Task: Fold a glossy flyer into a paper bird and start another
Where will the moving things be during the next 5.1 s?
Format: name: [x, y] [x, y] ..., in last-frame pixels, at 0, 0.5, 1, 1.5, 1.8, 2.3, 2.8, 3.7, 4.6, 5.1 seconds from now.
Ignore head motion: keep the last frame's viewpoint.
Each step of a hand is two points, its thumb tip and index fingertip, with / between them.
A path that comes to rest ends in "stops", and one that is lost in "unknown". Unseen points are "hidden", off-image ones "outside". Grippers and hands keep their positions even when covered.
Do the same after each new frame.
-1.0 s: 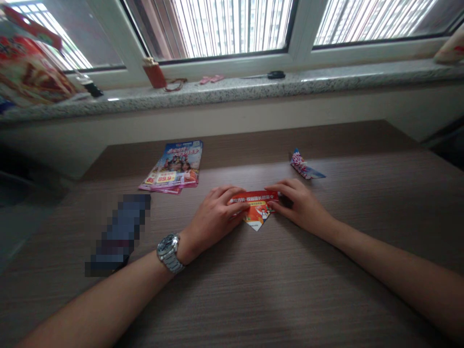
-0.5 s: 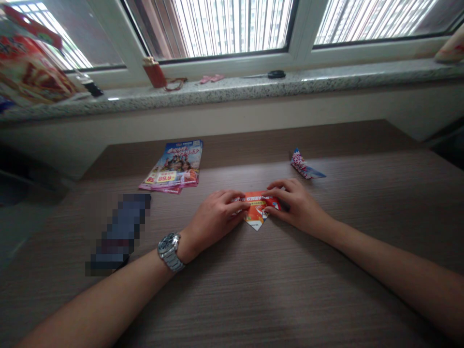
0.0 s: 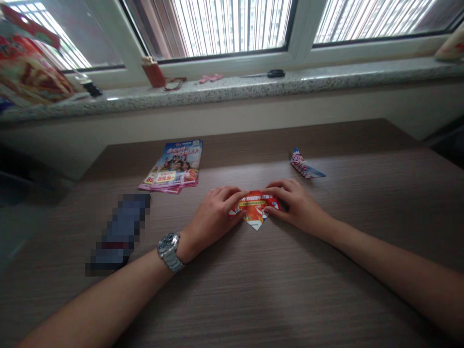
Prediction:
partly folded blue and orange flyer: [256, 207] [256, 208] [254, 213] [255, 213] [255, 213] [257, 213] [256, 213] [257, 214] [258, 220] [258, 223]
left hand: [244, 211]/[250, 193] [245, 212]/[252, 200] [247, 213]/[253, 205] [251, 219]/[255, 209] [250, 219]/[255, 212] [251, 219]/[255, 213] [251, 218]/[255, 205] [249, 210]/[252, 207] [255, 213]/[254, 215] [255, 215]/[254, 217]
right hand: [266, 208]/[261, 194] [266, 209]/[258, 194] [266, 216]/[255, 208] [266, 217]/[256, 212] [266, 217]/[256, 213] [264, 211]/[260, 206] [264, 210]/[259, 201] [265, 211]/[264, 207] [261, 217]/[260, 219] [259, 218]/[259, 221]

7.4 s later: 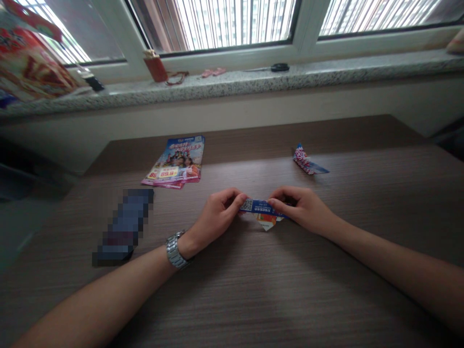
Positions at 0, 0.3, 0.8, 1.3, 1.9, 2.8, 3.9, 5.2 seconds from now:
partly folded blue and orange flyer: [266, 212] [265, 214] [261, 212] [256, 209] [255, 218] [252, 223] [249, 231] [247, 234]
left hand: [249, 196]/[247, 208] [254, 204]/[255, 207] [250, 203]/[248, 208] [252, 201]/[251, 205] [257, 209]/[256, 212] stops
right hand: [268, 202]/[268, 207] [267, 205]/[267, 209] [268, 204]/[266, 205] [268, 202]/[263, 201] [267, 207]/[264, 209] [266, 207]/[265, 210] [265, 211]/[263, 214] [266, 206]/[265, 216]

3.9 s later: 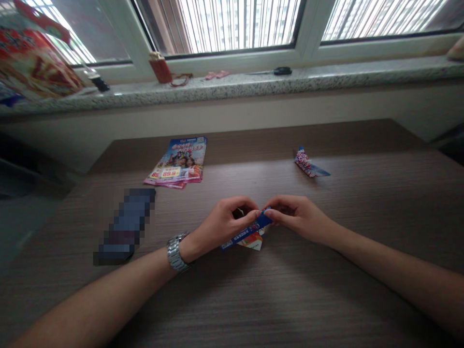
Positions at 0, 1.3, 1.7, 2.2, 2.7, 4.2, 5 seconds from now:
partly folded blue and orange flyer: [249, 233] [247, 236] [246, 236] [247, 231] [249, 228] [265, 210] [254, 199]
left hand: [261, 213]/[260, 217] [259, 213]/[258, 216] [261, 214]/[259, 218] [258, 212]/[257, 217] [259, 209]/[257, 214] [260, 228]/[269, 216] [255, 220]/[260, 202]
right hand: [265, 214]/[264, 217] [267, 209]/[266, 219] [263, 214]/[264, 220] [268, 205]/[267, 215] [267, 205]/[267, 209] [275, 197]/[271, 194] [273, 210]/[262, 206]

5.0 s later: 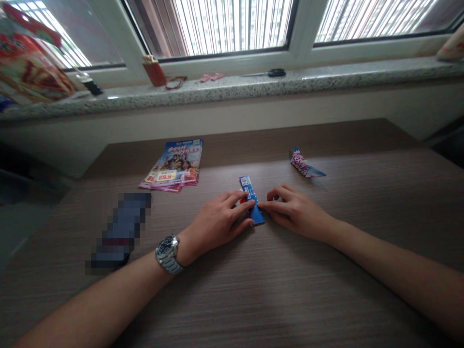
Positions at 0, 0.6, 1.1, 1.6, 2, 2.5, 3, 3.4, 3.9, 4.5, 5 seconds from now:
partly folded blue and orange flyer: [251, 201] [255, 204] [256, 205] [257, 205] [256, 206] [256, 205] [259, 210] stops
left hand: [251, 222]/[257, 204] [255, 225]/[262, 207] [252, 220]/[262, 207] [251, 220]/[262, 207] [251, 220]/[261, 207] [252, 222]/[262, 206] [257, 232]/[266, 213] stops
right hand: [270, 212]/[259, 208] [265, 204]/[266, 206] [264, 203]/[266, 205] [265, 207]/[268, 209] [266, 218]/[269, 217] [268, 230]/[272, 227] [267, 209]/[270, 209] [267, 204]/[268, 205] [265, 195]/[267, 196] [261, 180]/[264, 182] [263, 189]/[266, 191]

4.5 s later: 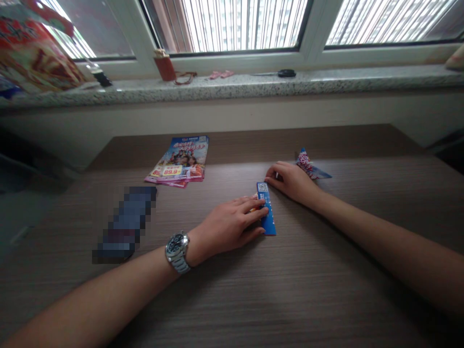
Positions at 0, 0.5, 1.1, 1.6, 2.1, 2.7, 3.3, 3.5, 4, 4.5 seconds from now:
left hand: [263, 231]/[271, 213] [264, 228]/[272, 213] [261, 221]/[272, 209] [260, 222]/[270, 209] [261, 223]/[270, 210] [261, 224]/[270, 210] [260, 223]/[271, 210] [259, 223]/[270, 209] [260, 224]/[271, 210] [262, 226]/[271, 212]
right hand: [267, 179]/[269, 181] [268, 188]/[271, 190] [272, 206]/[275, 208] [275, 228]/[280, 228] [276, 235]/[280, 234] [276, 220]/[279, 221] [276, 235]/[280, 234] [276, 234]/[279, 233] [281, 216]/[275, 214] [278, 213]/[265, 199]

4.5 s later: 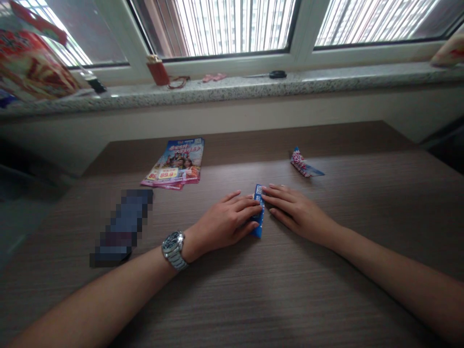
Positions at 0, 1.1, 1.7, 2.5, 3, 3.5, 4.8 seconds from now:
partly folded blue and orange flyer: [257, 211] [258, 201] [258, 202] [259, 204] [257, 201] [257, 200] [262, 207]
left hand: [257, 225]/[265, 211] [254, 220]/[262, 205] [252, 220]/[260, 210] [254, 217]/[260, 210] [249, 210]/[251, 208] [251, 207]/[254, 204] [255, 215]/[255, 213]
right hand: [273, 212]/[259, 198] [272, 214]/[260, 203] [272, 213]/[262, 207] [273, 212]/[265, 209] [273, 219]/[261, 206] [269, 220]/[259, 212] [271, 216]/[264, 211]

